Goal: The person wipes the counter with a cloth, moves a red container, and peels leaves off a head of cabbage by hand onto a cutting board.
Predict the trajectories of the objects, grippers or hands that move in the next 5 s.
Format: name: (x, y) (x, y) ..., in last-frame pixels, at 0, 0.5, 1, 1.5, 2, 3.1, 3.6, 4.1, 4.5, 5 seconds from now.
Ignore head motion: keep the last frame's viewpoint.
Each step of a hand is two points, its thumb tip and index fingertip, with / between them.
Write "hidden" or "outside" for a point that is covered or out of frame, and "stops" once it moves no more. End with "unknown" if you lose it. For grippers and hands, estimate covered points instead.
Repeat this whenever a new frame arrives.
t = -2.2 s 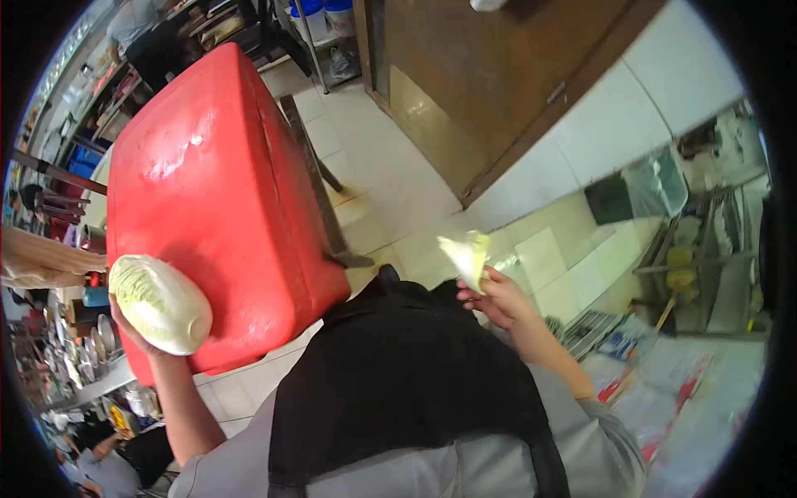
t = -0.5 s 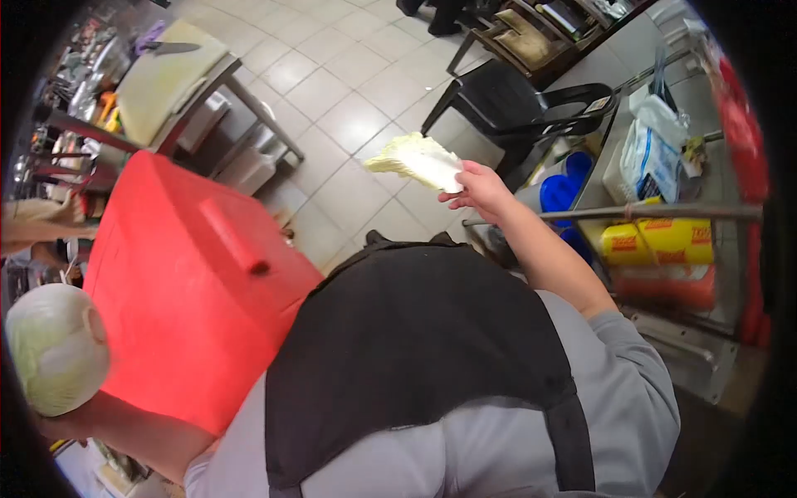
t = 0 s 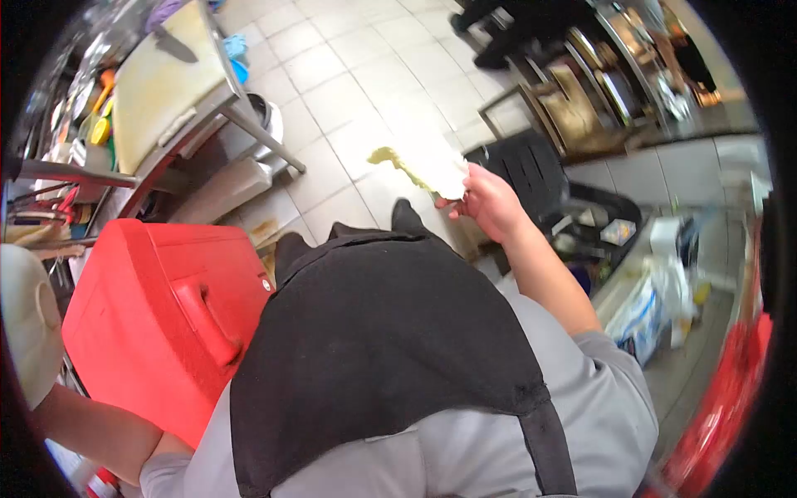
napa cabbage head: (27, 321) (96, 251) (113, 147) (131, 53) (139, 58) (144, 69) (150, 75) (143, 78) (138, 81) (126, 88)
napa cabbage leaf: (421, 156) (305, 56) (140, 64) stops
right hand: (464, 182)/(444, 171) (337, 39)/(323, 45) (163, 23)/(168, 20) (153, 34)/(142, 49) (132, 35)/(123, 50) (139, 49)/(141, 51) (146, 53)/(152, 61) (146, 58)/(151, 71) (161, 61)/(161, 73) (159, 62)/(148, 74)

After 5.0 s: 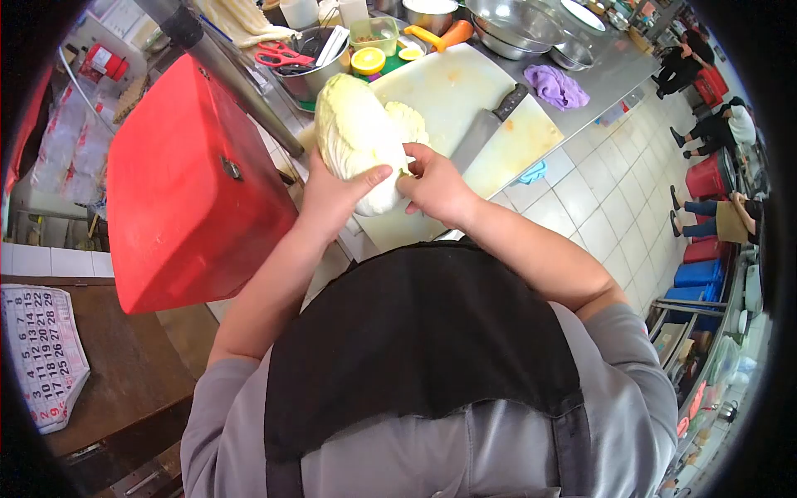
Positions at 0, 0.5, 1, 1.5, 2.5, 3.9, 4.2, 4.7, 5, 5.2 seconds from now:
napa cabbage head: (359, 141) (348, 144) (351, 155) (367, 177) (372, 200) (367, 147) (400, 134) (442, 130) (468, 112) (481, 91)
napa cabbage leaf: hidden hidden hidden hidden hidden (312, 139) (340, 114) (346, 119) (363, 133) (334, 92)
left hand: (386, 167)/(342, 133) (376, 168)/(335, 136) (382, 182)/(331, 145) (388, 214)/(343, 160) (380, 257)/(343, 169) (372, 182)/(356, 153) (347, 136)/(362, 132) (326, 117)/(346, 117) (379, 122)/(400, 135) (388, 106)/(402, 111)
right hand: (399, 182)/(393, 157) (396, 182)/(385, 150) (396, 179)/(395, 139) (411, 153)/(409, 138) (421, 163)/(412, 150) (374, 188)/(385, 140) (402, 173)/(422, 122) (444, 138)/(437, 123) (470, 135)/(461, 94) (507, 110)/(471, 74)

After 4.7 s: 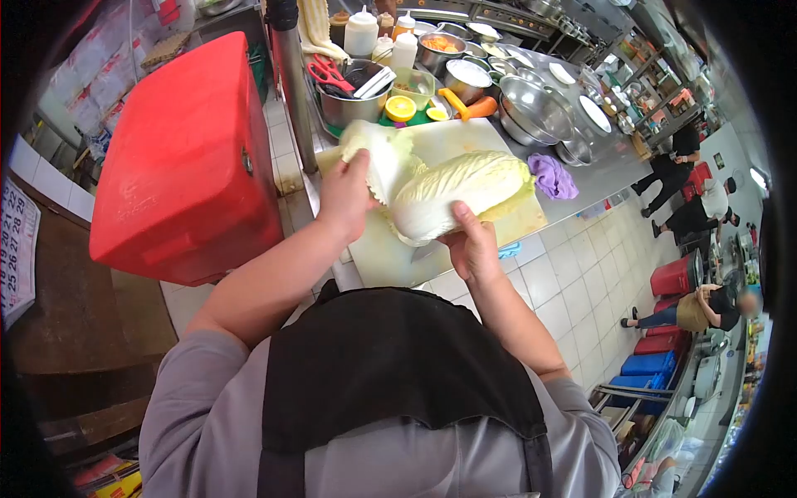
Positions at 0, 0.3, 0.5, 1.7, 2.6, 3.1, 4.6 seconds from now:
napa cabbage head: (458, 193) (488, 186) (504, 172) (408, 200) (395, 187) (387, 179) (327, 223)
napa cabbage leaf: (376, 157) (387, 174) (380, 132) hidden (468, 186) stops
napa cabbage leaf: hidden hidden hidden (464, 185) hidden hidden (427, 191)
left hand: (367, 149)/(380, 156) (411, 171)/(421, 187) (425, 160)/(432, 168) (405, 235)/(400, 195) (389, 219)/(392, 195) (402, 204)/(375, 172) (290, 209)/(335, 216)
right hand: (461, 201)/(454, 186) (487, 205)/(484, 168) (522, 193)/(498, 155) (463, 187)/(460, 182) (419, 233)/(411, 218) (409, 233)/(407, 201) (451, 198)/(456, 201)

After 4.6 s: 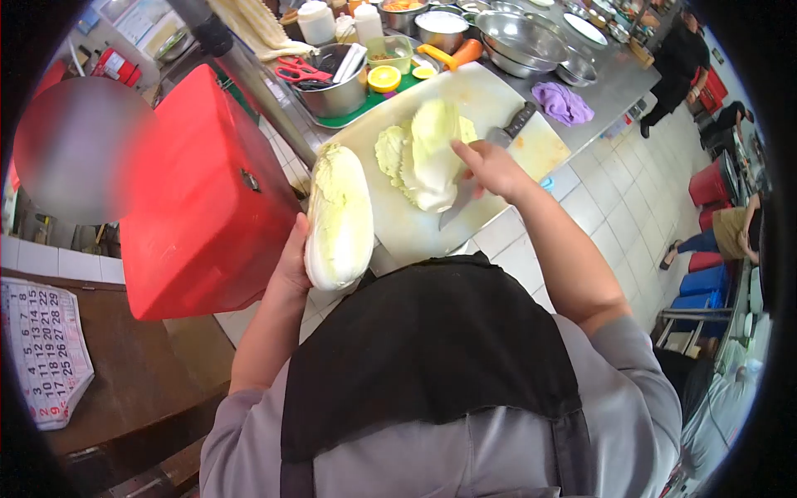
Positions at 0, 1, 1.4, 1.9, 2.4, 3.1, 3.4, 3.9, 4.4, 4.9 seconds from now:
napa cabbage head: (339, 217) (388, 211) (396, 211) (403, 211) (409, 216) (414, 219) (412, 220) (413, 219) (397, 208) (405, 196)
napa cabbage leaf: (435, 153) (438, 130) stops
left hand: (296, 215)/(346, 206) (399, 226)/(379, 191) (401, 229)/(385, 189) (400, 230)/(400, 191) (406, 239)/(402, 195) (411, 243)/(412, 192) (410, 252)/(418, 192) (417, 220)/(419, 198) (373, 183)/(390, 190) (368, 176)/(377, 177)
right hand: (459, 153)/(467, 154) (431, 181)/(428, 139) (442, 170)/(438, 138) (446, 174)/(428, 147) (453, 173)/(433, 145) (456, 170)/(434, 157) (452, 172)/(426, 159) (439, 161)/(424, 151) (398, 214)/(409, 184) (405, 220)/(410, 171)

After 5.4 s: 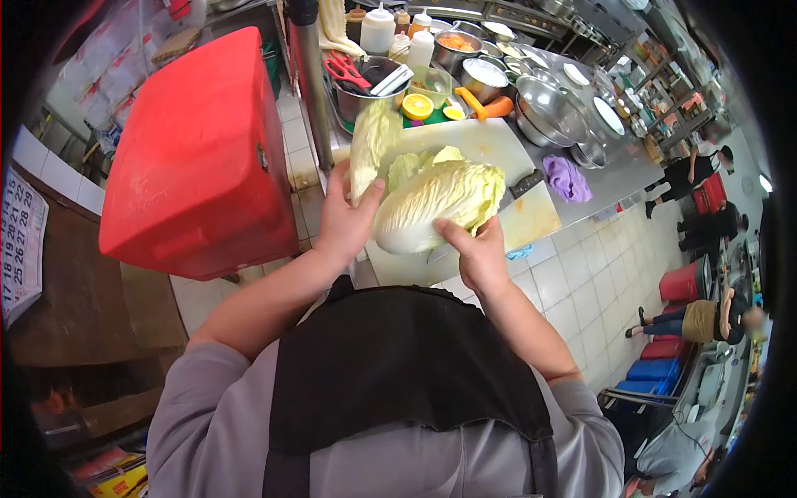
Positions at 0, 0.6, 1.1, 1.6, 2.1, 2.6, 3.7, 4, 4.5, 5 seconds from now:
napa cabbage head: (438, 204) (527, 175) (505, 206) (439, 221) (434, 225) (425, 241) (405, 148) (406, 142) (376, 167) (399, 221)
napa cabbage leaf: (371, 147) (433, 84) (483, 167) stops
napa cabbage leaf: hidden hidden hidden hidden hidden (491, 232) (479, 170) (506, 177) (491, 185) (491, 185)
left hand: (375, 181)/(371, 165) (447, 134)/(454, 140) (458, 196)/(440, 153) (418, 252)/(415, 193) (414, 257)/(409, 197) (394, 279)/(404, 215) (429, 177)/(390, 129) (431, 177)/(391, 121) (339, 144)/(387, 145) (395, 233)/(404, 210)
right hand: (437, 224)/(458, 189) (546, 197)/(547, 165) (518, 221)/(516, 197) (502, 197)/(504, 174) (496, 216)/(493, 183) (488, 209)/(482, 196) (462, 186)/(447, 183) (437, 185)/(418, 187) (441, 199)/(418, 220) (423, 201)/(432, 179)

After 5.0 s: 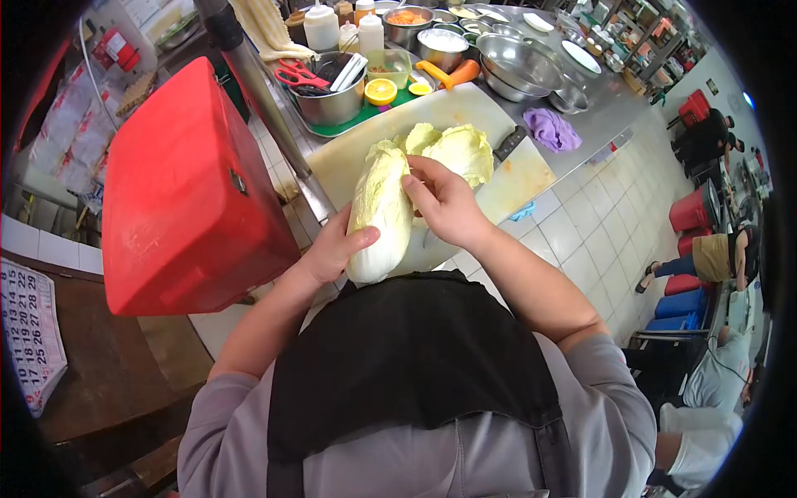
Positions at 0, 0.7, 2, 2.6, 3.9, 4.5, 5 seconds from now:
napa cabbage head: (380, 214) (386, 218) (388, 221) (378, 197) (383, 149) (371, 159) (371, 154)
left hand: (376, 228)/(385, 201) (396, 242)/(383, 200) (387, 233)/(383, 206) (376, 213)/(374, 185) (396, 184)/(357, 152) (369, 173)/(358, 158) (382, 166)/(359, 143)
right hand: (399, 188)/(405, 163) (418, 185)/(421, 176) (438, 192)/(431, 176) (408, 202)/(409, 180) (394, 213)/(385, 179) (398, 208)/(386, 196) (395, 208)/(383, 182)

